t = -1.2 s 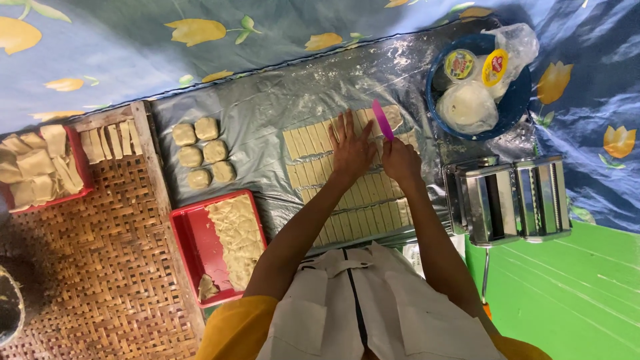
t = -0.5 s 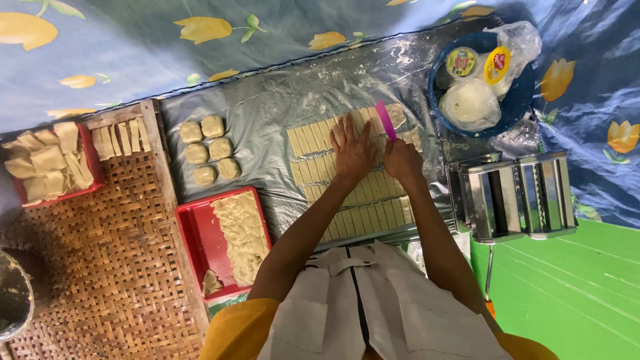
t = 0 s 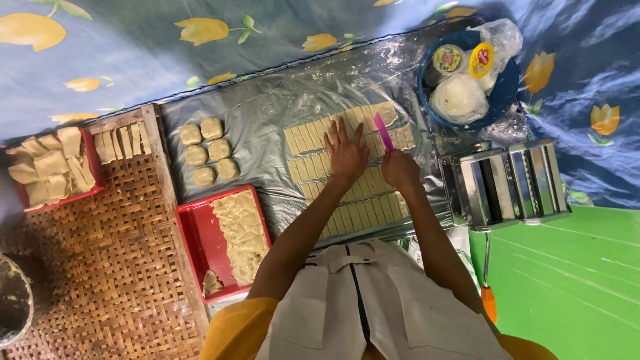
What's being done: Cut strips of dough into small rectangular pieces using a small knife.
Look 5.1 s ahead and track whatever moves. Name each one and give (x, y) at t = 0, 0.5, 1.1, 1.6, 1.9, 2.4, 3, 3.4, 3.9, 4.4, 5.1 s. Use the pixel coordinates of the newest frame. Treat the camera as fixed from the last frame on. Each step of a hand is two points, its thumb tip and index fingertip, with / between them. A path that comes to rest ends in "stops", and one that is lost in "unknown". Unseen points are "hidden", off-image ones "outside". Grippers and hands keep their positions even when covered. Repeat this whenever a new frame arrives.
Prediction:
small pink knife: (385, 135) (386, 140) (387, 127) (388, 125) (386, 122) (386, 122) (387, 124) (391, 135) (393, 141) (403, 127) (392, 120)
left hand: (365, 147)/(362, 126) (367, 152)/(363, 132) (370, 150)/(366, 129) (382, 145)/(376, 122) stops
right hand: (385, 148)/(390, 160) (387, 155)/(392, 167) (386, 145)/(390, 153) (389, 143)/(391, 152) (387, 143)/(390, 150) (387, 143)/(391, 149) (390, 142)/(390, 151) (390, 156)/(394, 163) (396, 159)/(398, 168) (404, 146)/(404, 157) (395, 138)/(397, 146)

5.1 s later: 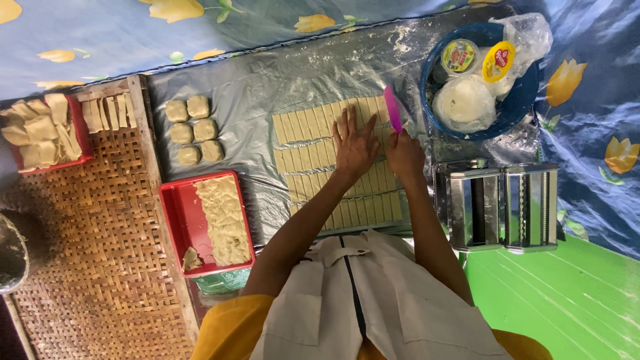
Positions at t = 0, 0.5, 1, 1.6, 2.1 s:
small pink knife: (394, 113) (393, 114) (395, 128) (404, 132) (418, 136)
left hand: (377, 142)/(375, 116) (377, 141)/(376, 117) (375, 139)/(372, 117) (378, 133)/(378, 111) (384, 112)/(383, 95)
right hand: (394, 134)/(397, 141) (394, 134)/(396, 142) (393, 150)/(396, 159) (405, 155)/(402, 166) (410, 159)/(407, 173)

